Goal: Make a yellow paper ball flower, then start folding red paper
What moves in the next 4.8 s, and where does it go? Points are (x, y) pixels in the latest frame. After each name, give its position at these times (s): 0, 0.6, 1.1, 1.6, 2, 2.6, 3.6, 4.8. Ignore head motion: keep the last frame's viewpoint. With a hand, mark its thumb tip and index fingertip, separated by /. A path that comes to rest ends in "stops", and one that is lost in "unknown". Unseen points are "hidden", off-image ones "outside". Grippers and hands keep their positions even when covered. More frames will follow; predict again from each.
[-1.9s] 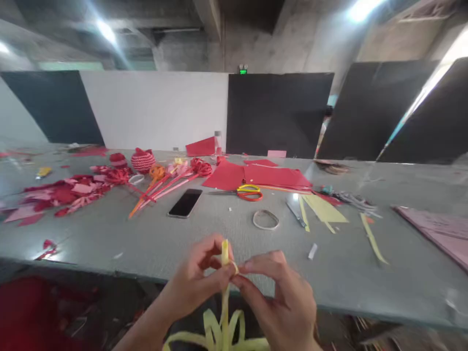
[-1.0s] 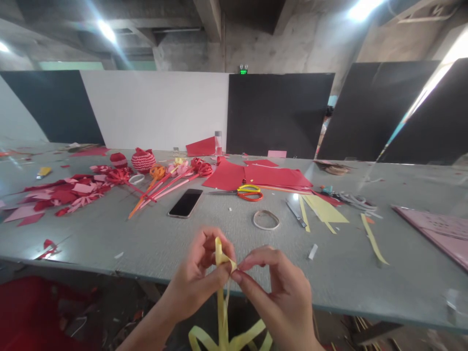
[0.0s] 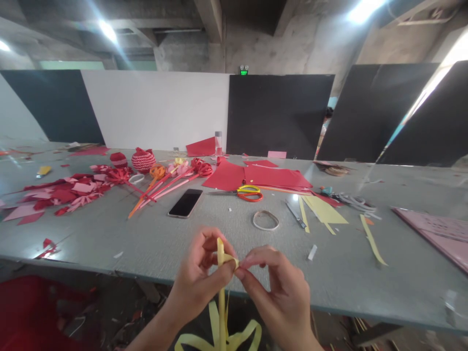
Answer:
yellow paper strip: (233, 261) (234, 264) (239, 265) (234, 271) (240, 274) (249, 249) (241, 243) (237, 241)
left hand: (232, 259)/(223, 246) (235, 262)/(224, 248) (232, 258)/(222, 245) (226, 250)/(218, 239) (232, 251)/(223, 242) (238, 258)/(225, 242) (231, 252)/(228, 246) (233, 244)/(227, 248)
right hand: (244, 269)/(245, 269) (247, 280)/(248, 281) (264, 287)/(257, 292) (386, 293)/(387, 289) (289, 255)/(296, 235) (265, 255)/(257, 249) (248, 240)/(251, 225) (242, 239)/(248, 226)

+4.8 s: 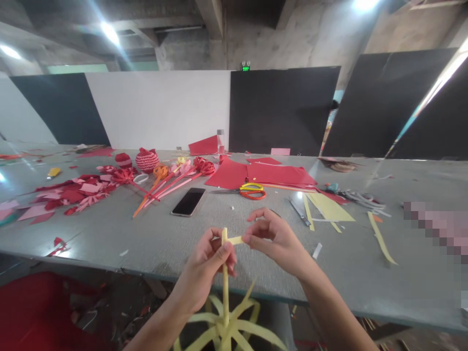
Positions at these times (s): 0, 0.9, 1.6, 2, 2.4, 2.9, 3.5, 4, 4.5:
yellow paper ball flower with stem: (226, 314) (230, 312) (235, 309) (235, 309) (234, 305) (223, 309) (222, 316) stops
yellow paper strip: (238, 240) (240, 241) (248, 266) (249, 266) (255, 245) (270, 231) (242, 236) stops
left hand: (235, 243)/(229, 247) (235, 240)/(238, 240) (238, 238)/(236, 244) (243, 238)/(241, 241) (241, 237)/(237, 239) (226, 234)/(228, 235) (225, 240)/(227, 239) (231, 246)/(228, 241) (231, 246)/(226, 245)
right hand: (244, 238)/(250, 224) (244, 239)/(250, 224) (246, 239)/(249, 228) (247, 238)/(251, 225) (261, 258)/(248, 216) (307, 252)/(293, 232) (242, 239)/(244, 232) (253, 234)/(255, 226) (250, 231)/(257, 217)

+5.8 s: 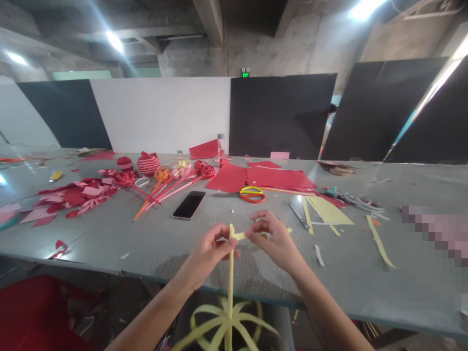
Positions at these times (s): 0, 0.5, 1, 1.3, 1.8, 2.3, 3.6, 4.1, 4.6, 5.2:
yellow paper ball flower with stem: (230, 310) (231, 311) (232, 314) (231, 312) (230, 311) (233, 312) (234, 316) outside outside (224, 316)
yellow paper strip: (241, 236) (241, 238) (240, 239) (239, 238) (240, 238) (239, 240) (246, 242) outside (273, 298) (247, 242)
left hand: (241, 240)/(235, 241) (238, 240)/(236, 238) (237, 239)/(238, 238) (235, 231)/(236, 238) (239, 236)/(234, 241) (239, 236)/(237, 243) (242, 243)/(244, 244) unknown
right hand: (248, 232)/(253, 221) (248, 234)/(254, 222) (246, 236)/(251, 223) (245, 234)/(250, 223) (244, 237)/(250, 219) (243, 238)/(248, 217) (251, 241)/(254, 226) unknown

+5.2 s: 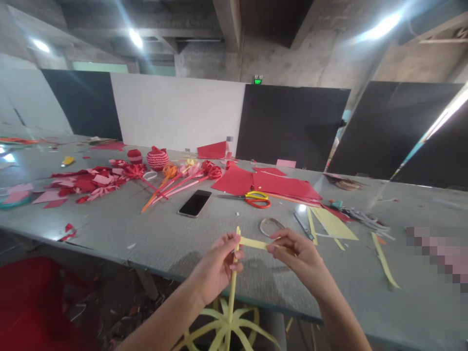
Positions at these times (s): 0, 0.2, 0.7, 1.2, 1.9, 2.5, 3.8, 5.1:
yellow paper ball flower with stem: (230, 314) (232, 313) (237, 313) (240, 312) (239, 314) (237, 312) (239, 313) (244, 326)
yellow paper strip: (255, 244) (257, 245) (259, 245) (258, 244) (257, 245) (254, 246) (262, 244) (276, 291)
left hand: (242, 235)/(237, 239) (248, 238)/(240, 241) (248, 239)/(244, 243) (249, 240)/(246, 244) (252, 242)/(246, 244) (251, 240)/(243, 246) (252, 236)/(249, 243) (239, 259)/(249, 256)
right hand: (268, 244)/(271, 240) (269, 247)/(271, 244) (269, 245)/(271, 244) (266, 243)/(268, 243) (264, 244)/(267, 244) (259, 246)/(263, 246) (255, 242)/(260, 236) unknown

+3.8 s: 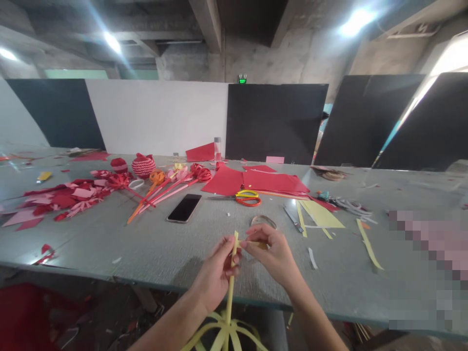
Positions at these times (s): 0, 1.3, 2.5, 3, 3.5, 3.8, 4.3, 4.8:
yellow paper ball flower with stem: (228, 318) (223, 334) (224, 322) stops
yellow paper strip: (249, 245) (256, 293) (247, 242) (247, 241) (244, 244) stops
left hand: (238, 237)/(237, 245) (219, 265)/(231, 260) (234, 240)/(234, 240) (237, 241)/(232, 244) (229, 236)/(230, 243) (232, 239)/(234, 241) (231, 238)/(231, 248) (234, 239)/(233, 248)

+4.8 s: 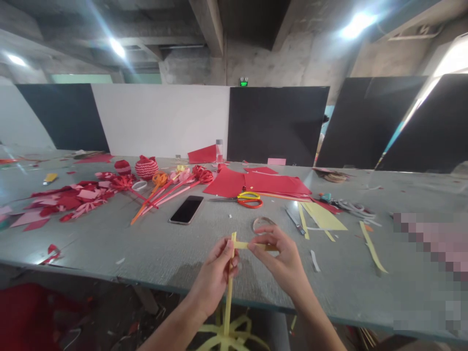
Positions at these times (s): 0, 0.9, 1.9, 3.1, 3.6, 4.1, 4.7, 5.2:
yellow paper ball flower with stem: (227, 324) (226, 323) (224, 324) hidden hidden (226, 341) (224, 335) (216, 308)
yellow paper strip: (244, 246) (242, 247) (251, 252) outside outside outside (239, 350) (253, 199)
right hand: (252, 244)/(256, 235) (246, 245)/(249, 237) (244, 253)/(249, 241) (229, 344)/(239, 339) (233, 346)/outside (234, 345)/(238, 348) outside outside/(347, 340)

